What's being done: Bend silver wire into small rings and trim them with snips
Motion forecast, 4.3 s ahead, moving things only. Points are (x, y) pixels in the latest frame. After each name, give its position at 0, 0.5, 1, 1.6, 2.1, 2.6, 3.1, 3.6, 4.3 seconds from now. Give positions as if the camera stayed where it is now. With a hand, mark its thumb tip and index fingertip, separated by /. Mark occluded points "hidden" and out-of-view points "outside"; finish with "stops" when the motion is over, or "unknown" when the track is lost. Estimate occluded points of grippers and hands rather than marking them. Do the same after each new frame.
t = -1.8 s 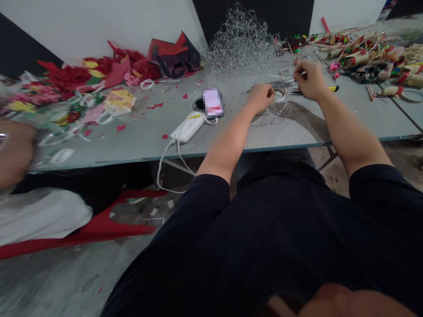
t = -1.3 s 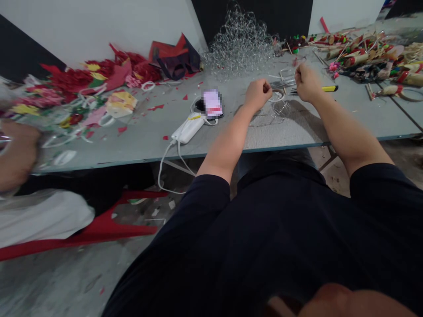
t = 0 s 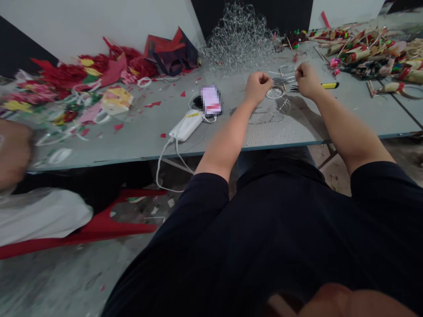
left hand: (279, 80)/(275, 88) (267, 81)/(273, 88) (274, 79)/(275, 87) (277, 87)/(273, 88) (280, 86)/(271, 89) (280, 88)/(275, 89) (278, 93)/(274, 92) (282, 91)/(273, 91) (284, 86)/(275, 87)
right hand: (274, 77)/(287, 82) (295, 67)/(301, 70) (285, 79)/(291, 80) (270, 88)/(274, 88) (273, 86)/(282, 92) (275, 80)/(277, 83) (272, 80)/(277, 82) (277, 78)/(279, 83) (269, 76)/(274, 82)

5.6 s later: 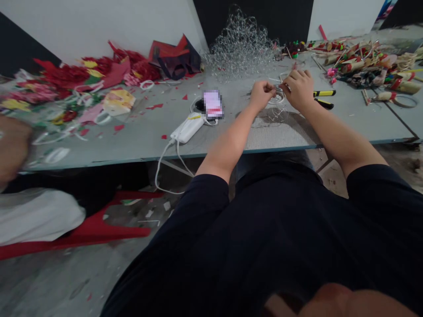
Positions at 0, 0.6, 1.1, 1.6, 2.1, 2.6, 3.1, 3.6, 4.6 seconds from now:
left hand: (277, 93)/(273, 92) (275, 93)/(274, 93) (278, 85)/(277, 89) (278, 85)/(276, 91) (280, 87)/(278, 94) (282, 87)/(276, 96) (280, 86)/(274, 95) (279, 90)/(274, 99) (270, 81)/(271, 89)
right hand: (275, 83)/(281, 90) (274, 82)/(289, 89) (282, 89)/(281, 92) (278, 80)/(285, 87) (272, 80)/(286, 85) (272, 87)/(284, 90) (268, 88)/(281, 90) (267, 96)/(280, 94) (266, 96)/(281, 95)

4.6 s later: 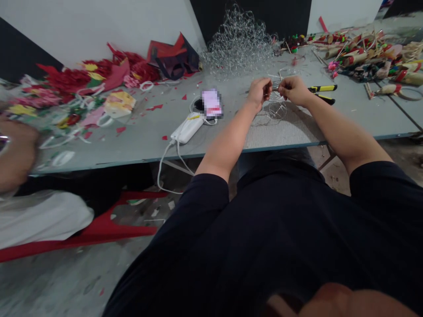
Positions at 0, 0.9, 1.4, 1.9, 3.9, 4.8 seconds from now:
thin silver wire strand: (275, 88) (276, 87) (279, 83) (285, 76) (274, 86) (274, 89)
bent silver wire ring frame: (278, 108) (278, 108) (278, 108) (276, 109) (272, 94) (272, 94)
left hand: (269, 77)/(270, 85) (270, 75)/(271, 84) (276, 84)/(278, 88) (275, 104)/(273, 98) (267, 87)/(267, 95) (267, 87)/(268, 94)
right hand: (266, 92)/(280, 92) (265, 93)/(279, 89) (274, 89)/(284, 86) (280, 69)/(289, 75) (275, 83)/(277, 89) (280, 99)/(276, 97)

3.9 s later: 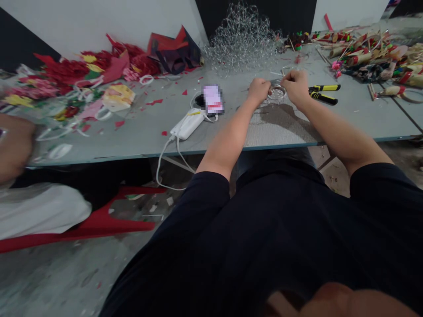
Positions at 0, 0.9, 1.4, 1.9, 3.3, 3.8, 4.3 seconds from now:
right hand: (278, 81)/(279, 87) (282, 98)/(279, 96) (285, 99)/(281, 96) (284, 97)/(281, 95) (287, 90)/(285, 90) (290, 89)/(287, 88) (285, 92)/(284, 92)

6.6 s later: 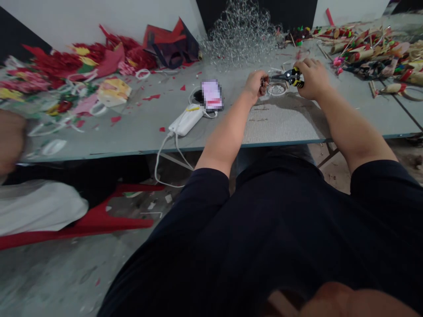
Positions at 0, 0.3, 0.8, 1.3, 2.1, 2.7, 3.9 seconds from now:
right hand: (299, 89)/(291, 69) (295, 88)/(289, 70) (298, 86)/(293, 66) (297, 87)/(292, 65) (298, 89)/(293, 70) (289, 90)/(289, 74) (300, 88)/(295, 72)

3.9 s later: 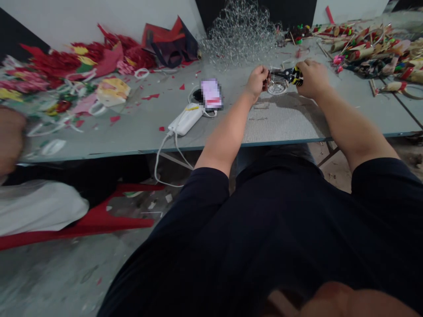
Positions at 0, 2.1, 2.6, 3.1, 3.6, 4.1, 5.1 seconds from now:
right hand: (300, 87)/(295, 71) (301, 84)/(295, 70) (301, 86)/(296, 71) (300, 86)/(296, 72) (297, 89)/(294, 71) (293, 87)/(294, 71) (280, 93)/(280, 79)

